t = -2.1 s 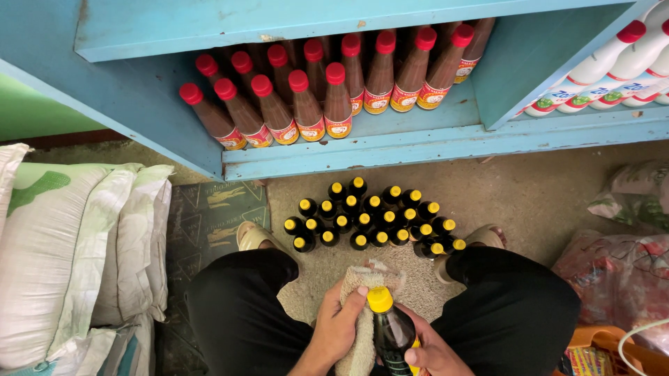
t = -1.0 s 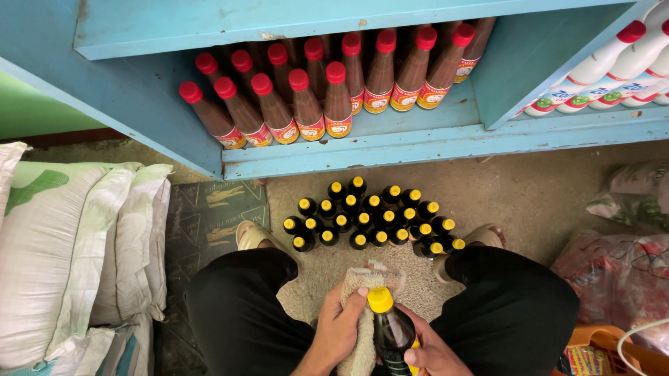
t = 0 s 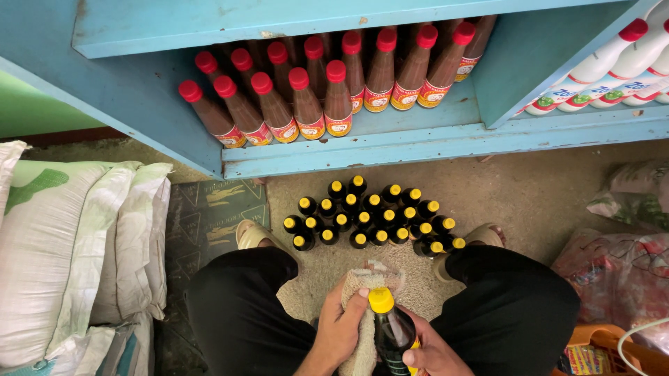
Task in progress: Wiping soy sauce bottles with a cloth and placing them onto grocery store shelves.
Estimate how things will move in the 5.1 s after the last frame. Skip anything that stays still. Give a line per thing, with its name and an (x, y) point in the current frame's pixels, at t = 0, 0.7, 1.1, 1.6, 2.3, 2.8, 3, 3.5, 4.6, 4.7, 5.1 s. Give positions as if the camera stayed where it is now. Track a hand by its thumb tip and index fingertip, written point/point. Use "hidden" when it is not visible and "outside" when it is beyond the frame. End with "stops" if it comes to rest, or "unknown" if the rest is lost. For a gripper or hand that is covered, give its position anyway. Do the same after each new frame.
left hand: (366, 293)/(379, 282) (368, 298)/(379, 290) (370, 301)/(380, 296) (370, 302)/(379, 298) (366, 297)/(379, 288) (370, 300)/(380, 285) (371, 301)/(381, 293) (374, 304)/(383, 299) (368, 292)/(373, 283) (367, 291)/(372, 278) (369, 291)/(372, 274)
right hand: (403, 357)/(374, 304) (403, 360)/(372, 307) (401, 365)/(370, 309) (400, 363)/(370, 314) (401, 361)/(370, 313) (403, 362)/(371, 314) (403, 364)/(370, 315) (405, 367)/(374, 320) (399, 359)/(374, 311) (399, 359)/(373, 313) (400, 360)/(374, 318)

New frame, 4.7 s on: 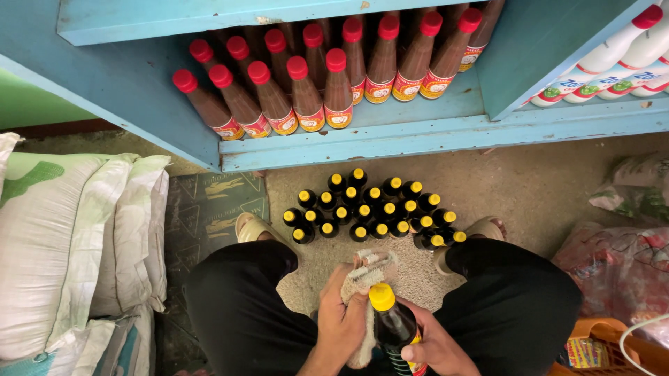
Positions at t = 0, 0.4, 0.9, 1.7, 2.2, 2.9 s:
soy sauce bottle with yellow cap: (398, 333) (398, 333) (399, 335) (424, 330) (410, 320) (403, 324)
beige cloth: (364, 298) (364, 298) (365, 298) (360, 313) (378, 289) (394, 290)
left hand: (369, 285)/(374, 272) (371, 285)/(374, 269) (374, 287)/(373, 264) (370, 289)/(385, 279) (385, 298)/(376, 278) (387, 312)/(396, 284)
right hand: (401, 353)/(374, 306) (401, 355)/(375, 312) (403, 355)/(377, 318) (438, 348)/(402, 318) (411, 341)/(395, 293) (391, 342)/(386, 313)

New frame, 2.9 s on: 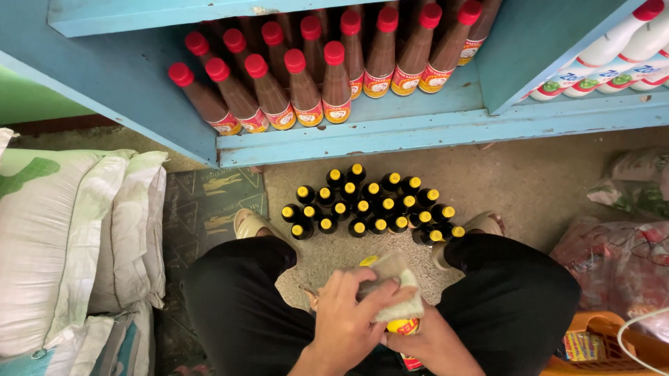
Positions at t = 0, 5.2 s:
soy sauce bottle with yellow cap: (401, 324) (395, 306)
right hand: (389, 341)/(384, 313) (393, 328)/(384, 297)

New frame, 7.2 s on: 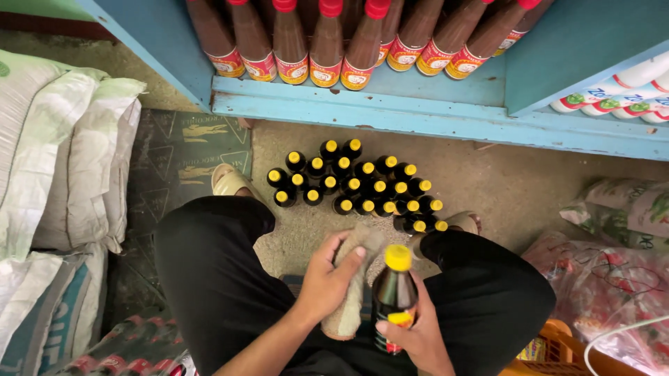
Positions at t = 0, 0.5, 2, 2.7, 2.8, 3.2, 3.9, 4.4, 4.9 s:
soy sauce bottle with yellow cap: (394, 303) (414, 312) (412, 303) (392, 301) (399, 289) (377, 289) (372, 315) (368, 324) (370, 326)
beige cloth: (353, 280) (361, 287) (367, 285) (387, 281) (389, 297) (393, 331) (361, 275) stops
left hand: (361, 256)/(362, 235) (375, 265)/(371, 245) (374, 275)/(369, 243) (380, 296)/(389, 278) (382, 319)/(395, 301) (387, 355)/(409, 342) (374, 289)/(376, 248) (370, 282)/(363, 268) (373, 284)/(376, 267)
right hand: (381, 328)/(400, 270) (421, 339)/(406, 272) (444, 295)/(398, 279) (415, 290)/(387, 279) (420, 287)/(393, 278) (417, 287)/(387, 269) (357, 341)/(370, 286) (356, 344)/(360, 299) (361, 342)/(359, 310)

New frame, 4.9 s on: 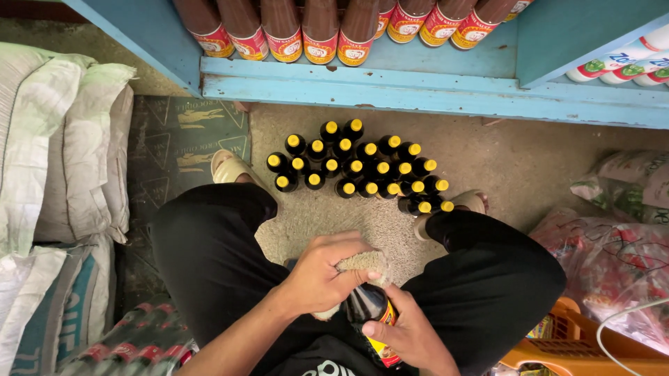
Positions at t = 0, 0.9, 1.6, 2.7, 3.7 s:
soy sauce bottle with yellow cap: (373, 313) (397, 270) (390, 290) (399, 269) (395, 265)
beige cloth: (358, 268) (389, 283) (383, 253) (392, 333) (389, 317)
left hand: (373, 274)/(376, 256) (391, 304)/(401, 286) (377, 274)/(384, 256) (382, 357)/(399, 341) (378, 333)/(402, 325)
right hand: (364, 330)/(362, 297) (428, 267)/(403, 245) (415, 273)/(385, 267) (429, 258)/(394, 248) (422, 257)/(403, 238)

